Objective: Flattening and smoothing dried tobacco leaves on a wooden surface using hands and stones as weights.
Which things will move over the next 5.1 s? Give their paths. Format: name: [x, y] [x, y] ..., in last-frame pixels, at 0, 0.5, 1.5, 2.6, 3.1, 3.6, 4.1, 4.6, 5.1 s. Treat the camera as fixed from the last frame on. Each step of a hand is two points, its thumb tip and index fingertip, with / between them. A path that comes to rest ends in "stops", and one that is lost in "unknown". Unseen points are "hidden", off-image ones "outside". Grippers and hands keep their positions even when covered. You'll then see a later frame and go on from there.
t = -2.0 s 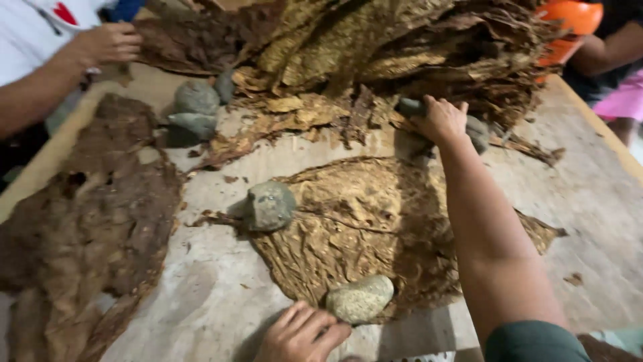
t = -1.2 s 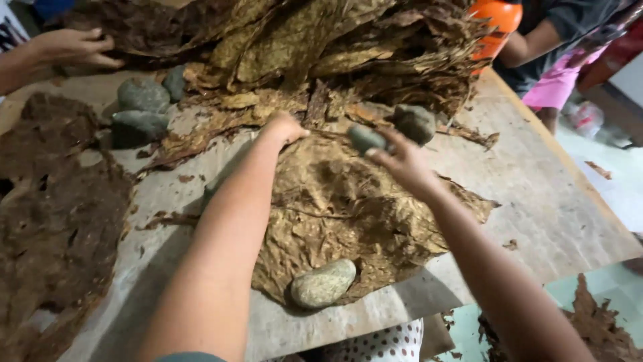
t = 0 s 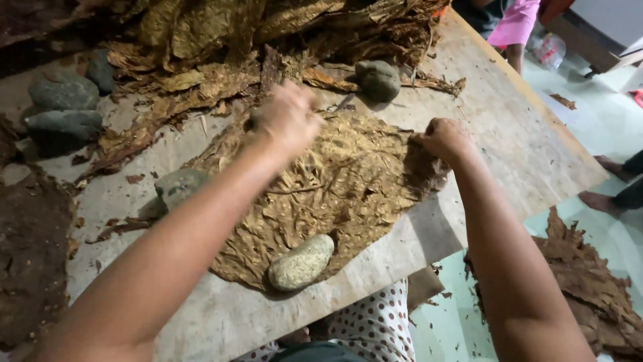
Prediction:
broad golden tobacco leaf: [321, 186] [308, 179] [317, 181] [313, 182] [310, 182] [310, 182] [310, 182] [316, 184] [318, 186]
left hand: [312, 118]/[309, 109] [369, 207]/[368, 155] [371, 205]/[369, 156] [371, 206]/[368, 157] [371, 209]/[370, 161] [372, 206]/[370, 161] [382, 262]/[374, 242] [366, 241]/[368, 238] [394, 232]/[389, 229]
right hand: [413, 139]/[424, 139] [432, 122]/[439, 119] [479, 138]/[482, 139] [382, 116]/[385, 109] [406, 152]/[416, 130] [447, 162]/[456, 148] [454, 223]/[450, 217] [452, 182]/[462, 186] [469, 170]/[472, 171]

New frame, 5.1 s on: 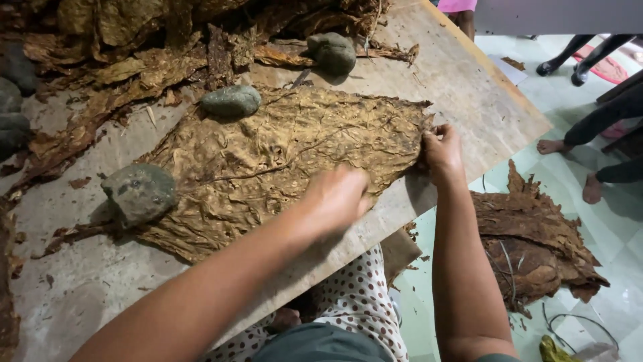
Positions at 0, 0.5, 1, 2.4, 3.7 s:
dark rounded stone: [332, 54] [332, 54] [332, 50] [404, 117] [404, 117]
left hand: [361, 201]/[356, 199] [386, 188]/[385, 151] [382, 196]/[375, 164] [399, 344]/[410, 295] [204, 343]/[214, 337]
right hand: [427, 134]/[430, 134] [430, 133]/[435, 134] [329, 68]/[347, 30] [407, 137]/[417, 111] [383, 173]/[384, 162]

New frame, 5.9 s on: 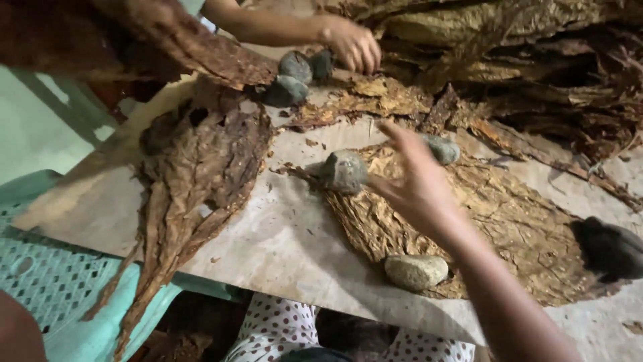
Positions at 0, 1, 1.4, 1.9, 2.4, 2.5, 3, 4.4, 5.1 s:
oblong gray-green stone: [440, 150] [440, 150] [440, 150] [440, 150] [440, 150] [440, 150] [440, 150] [434, 144] [461, 197]
chunky gray mottled stone: [345, 172] [345, 172] [345, 172] [334, 173] [374, 119] [385, 112] [336, 175] stops
brown-streaked wrinkled tobacco leaf: [151, 40] [529, 182] [487, 225] [478, 230] [499, 238] [487, 235] [478, 228] [471, 223] [473, 222]

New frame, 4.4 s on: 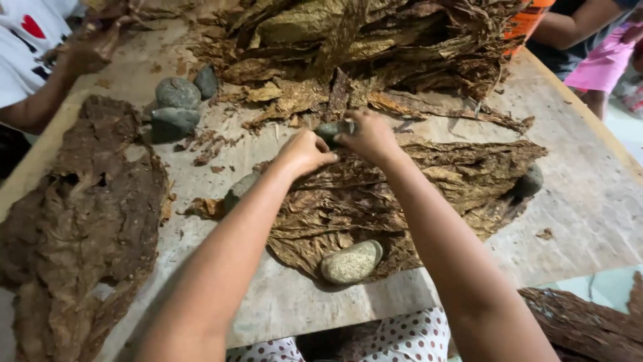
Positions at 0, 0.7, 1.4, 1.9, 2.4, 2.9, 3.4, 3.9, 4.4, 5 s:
oblong gray-green stone: [335, 132] [369, 175] [368, 177] [370, 175] [367, 178] [352, 131] [345, 130] [355, 142] stops
pale speckled oval stone: [352, 261] [352, 261] [352, 261] [352, 261] [352, 261] [352, 261] [352, 261] [352, 261] [421, 251] [399, 240]
left hand: [337, 161]/[329, 162] [329, 138]/[326, 139] [320, 127]/[320, 119] [351, 137]/[322, 125] [334, 125]/[334, 128] [335, 127]/[332, 129] [334, 121]/[331, 121] [323, 220]/[324, 216] [341, 235]/[339, 223] [350, 286]/[345, 280]
right hand: [339, 142]/[345, 124] [378, 172]/[367, 166] [378, 172]/[364, 168] [379, 173]/[364, 172] [378, 174]/[365, 170] [341, 138]/[352, 132] [341, 142]/[357, 129] [367, 279]/[348, 234] [413, 285]/[419, 238] [400, 269]/[407, 227]

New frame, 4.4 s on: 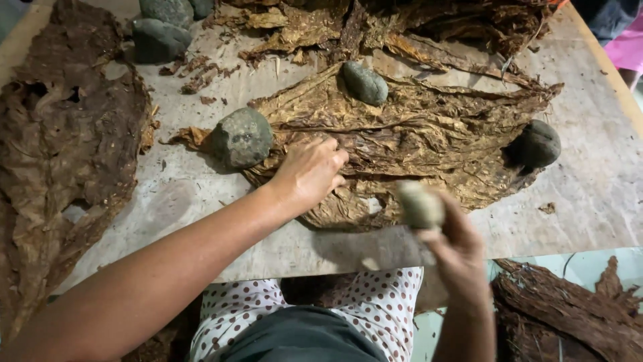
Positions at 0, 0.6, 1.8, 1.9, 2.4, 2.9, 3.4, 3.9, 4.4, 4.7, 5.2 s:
pale speckled oval stone: [420, 205] [399, 191] [359, 196] stops
dark rounded stone: [537, 144] [537, 144] [541, 145] [537, 141] [576, 130] [576, 133] [586, 141] stops
brown-streaked wrinkled tobacco leaf: [392, 141] [388, 140] [412, 140] [412, 140] [412, 140] [412, 140] [399, 150] [403, 144] [395, 143] [392, 142] [418, 148]
left hand: [337, 182]/[336, 169] [340, 234]/[336, 227] [369, 193]/[363, 186] [390, 162]/[388, 145] [413, 162]/[425, 115] [410, 164]/[420, 115] [427, 153]/[437, 114] [418, 183]/[426, 134] [412, 189]/[427, 135] [415, 192]/[429, 135] [458, 93]/[450, 83]
right hand: [408, 236]/[421, 190] [396, 220]/[410, 177] [535, 152]/[578, 128] [518, 153]/[561, 123] [563, 138]/[610, 122] [589, 125]/[605, 123] [540, 121]/[532, 123] [502, 145]/[520, 145] [484, 106]/[492, 96] [491, 96]/[496, 93] [518, 101]/[522, 88]

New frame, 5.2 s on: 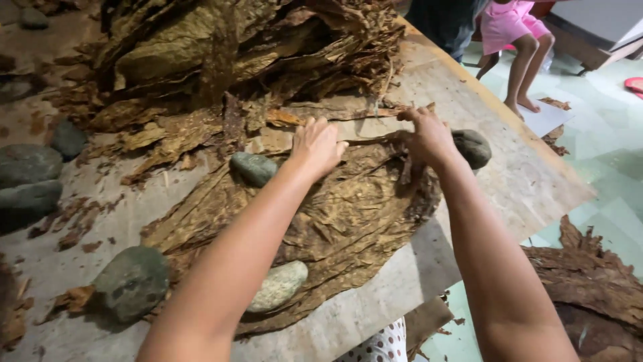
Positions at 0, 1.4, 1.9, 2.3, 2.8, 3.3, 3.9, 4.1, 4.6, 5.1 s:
dark rounded stone: [470, 149] [470, 149] [470, 149] [470, 149] [470, 149] [470, 149] [470, 149] [470, 149] [470, 149] [477, 132]
left hand: [343, 146]/[335, 137] [354, 136]/[344, 131] [337, 121]/[329, 118] [332, 120]/[322, 117] [321, 132]/[312, 132] [318, 130]/[308, 124] [368, 206]/[360, 156] [369, 206]/[361, 155] [374, 176]/[360, 151] [383, 163]/[379, 139]
right hand: [398, 134]/[398, 121] [430, 139]/[429, 148] [415, 217]/[416, 213] [423, 227]/[421, 223] [386, 235]/[389, 241] [404, 257]/[400, 263] [372, 152]/[379, 134] [393, 139]/[388, 134] [405, 131]/[408, 125] [445, 126]/[458, 112]

